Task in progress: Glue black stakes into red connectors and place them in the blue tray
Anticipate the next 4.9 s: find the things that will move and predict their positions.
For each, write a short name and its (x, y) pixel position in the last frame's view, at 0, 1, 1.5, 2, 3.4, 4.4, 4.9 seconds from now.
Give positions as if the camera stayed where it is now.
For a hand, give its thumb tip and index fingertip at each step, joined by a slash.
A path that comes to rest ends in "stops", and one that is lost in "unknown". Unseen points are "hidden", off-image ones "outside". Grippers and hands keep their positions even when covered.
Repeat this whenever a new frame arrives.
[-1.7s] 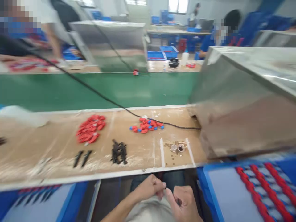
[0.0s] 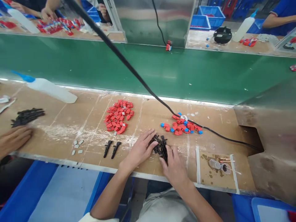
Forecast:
black plastic stake: hidden (197, 173) (207, 175) (204, 173) (205, 173) (236, 184) (233, 182)
wooden cotton swab: hidden hidden (233, 173) (236, 174) (238, 173) (263, 209) (250, 205)
left hand: (156, 141)/(158, 133) (204, 178)/(202, 177) (212, 177)/(207, 175) (210, 174)/(205, 173) (210, 174)/(206, 171) (244, 187)/(236, 182) (243, 186)/(233, 185)
right hand: (164, 157)/(164, 146) (205, 187)/(199, 181) (236, 179)/(236, 171) (238, 176)/(232, 171) (244, 173)/(238, 171) (278, 217)/(268, 209) (260, 212)/(252, 206)

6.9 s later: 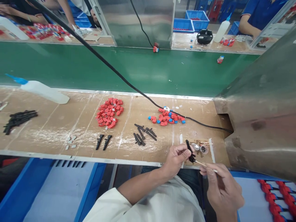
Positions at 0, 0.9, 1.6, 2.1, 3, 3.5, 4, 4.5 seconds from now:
black plastic stake: (190, 152) (185, 149) (186, 150) (184, 150) (166, 145) (151, 146) stops
wooden cotton swab: (204, 166) (214, 153) (196, 166) (191, 164) (207, 149) stops
red connector with blue cap: hidden hidden hidden hidden hidden (161, 122) (164, 128) (170, 132)
left hand: (192, 151)/(194, 154) (186, 150)/(187, 150) (187, 149)/(189, 151) (187, 148)/(190, 152) (166, 145)/(168, 145) (149, 146)/(154, 147) stops
right hand: (207, 170)/(204, 166) (219, 155)/(215, 153) (201, 171)/(196, 169) (198, 173)/(189, 170) (213, 153)/(219, 147) (164, 127)/(162, 122) (165, 131)/(169, 126) (164, 132)/(169, 130)

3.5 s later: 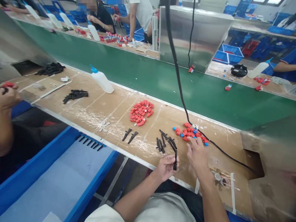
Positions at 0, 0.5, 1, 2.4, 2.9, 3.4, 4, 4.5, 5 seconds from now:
black plastic stake: (175, 160) (173, 160) (173, 160) (191, 163) (193, 164) (196, 168) (216, 200) outside outside
red connector with blue cap: (187, 139) (188, 146) (193, 152) (193, 174) (197, 177) (201, 181) (215, 214) outside outside
left hand: (175, 160)/(177, 162) (174, 159)/(176, 162) (175, 158)/(176, 160) (194, 164)/(187, 167) (196, 166)/(192, 169) (194, 177)/(201, 176) (201, 205)/(203, 197) outside outside
right hand: (189, 145)/(187, 140) (188, 149)/(192, 145) (187, 150)/(191, 149) (196, 177)/(194, 163) (199, 177)/(193, 166) (195, 180)/(198, 175) (204, 215)/(207, 202) outside outside

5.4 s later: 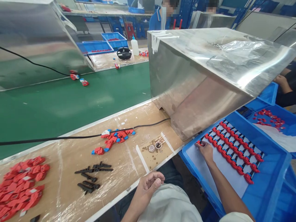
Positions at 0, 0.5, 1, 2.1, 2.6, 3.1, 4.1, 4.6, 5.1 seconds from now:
black plastic stake: hidden hidden hidden hidden hidden (66, 152) (58, 169) (129, 172) (134, 169)
pile of red and blue connectors: (114, 139) (114, 139) (114, 139) (114, 139) (124, 136) (119, 137) (109, 144) stops
left hand: (160, 179)/(164, 180) (164, 178)/(167, 181) (155, 189)/(157, 186) unknown
right hand: (196, 141)/(199, 145) (196, 139)/(200, 143) (171, 172)/(169, 176) (130, 179)/(140, 180) (125, 139)/(135, 126) (120, 137)/(126, 126) (128, 168)/(130, 164) (155, 140)/(160, 139) (156, 143)/(157, 141)

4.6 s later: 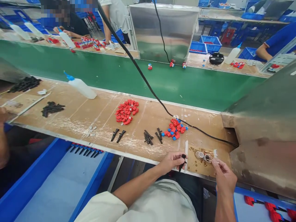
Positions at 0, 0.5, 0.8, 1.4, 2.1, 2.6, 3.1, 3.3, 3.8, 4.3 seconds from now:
black plastic stake: (182, 162) (186, 163) (191, 164) (196, 166) (199, 168) (200, 168) (197, 167) stops
wooden cotton swab: (213, 160) (214, 160) (215, 161) (215, 162) (221, 167) (212, 167) (205, 166) (204, 166) (200, 164) (204, 163)
left hand: (186, 160)/(188, 159) (190, 161)/(191, 162) (194, 162)/(196, 163) (199, 165)/(197, 166) (202, 166)/(200, 168) (202, 166)/(202, 169) (201, 165)/(198, 165) (200, 165)/(197, 165) (199, 165)/(196, 165) (199, 168)/(197, 168)
right hand: (213, 158)/(212, 158) (212, 160)/(210, 159) (218, 166)/(213, 161) (223, 161)/(217, 166) (230, 170)/(226, 168) (219, 172)/(213, 169) (210, 174)/(206, 168) (210, 176)/(204, 169) (206, 176)/(200, 168) (210, 163)/(206, 162)

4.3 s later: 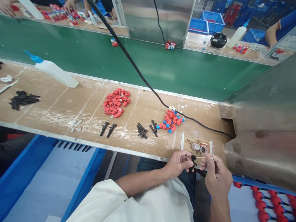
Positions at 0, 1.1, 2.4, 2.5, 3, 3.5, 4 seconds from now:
black plastic stake: (192, 162) (189, 163) (178, 156) (173, 154) (158, 149) (153, 152) (158, 147)
wooden cotton swab: (202, 158) (200, 162) (209, 152) stops
left hand: (197, 164)/(194, 161) (195, 164)/(192, 161) (179, 154)/(180, 153) (173, 153)/(175, 151) (155, 149)/(157, 146) (153, 149)/(155, 148) (157, 145)/(158, 142)
right hand: (209, 158)/(204, 156) (205, 163)/(203, 165) (214, 153)/(220, 147) (220, 151)/(227, 147) (172, 130)/(171, 129) (175, 142)/(175, 135) (173, 137)/(174, 135)

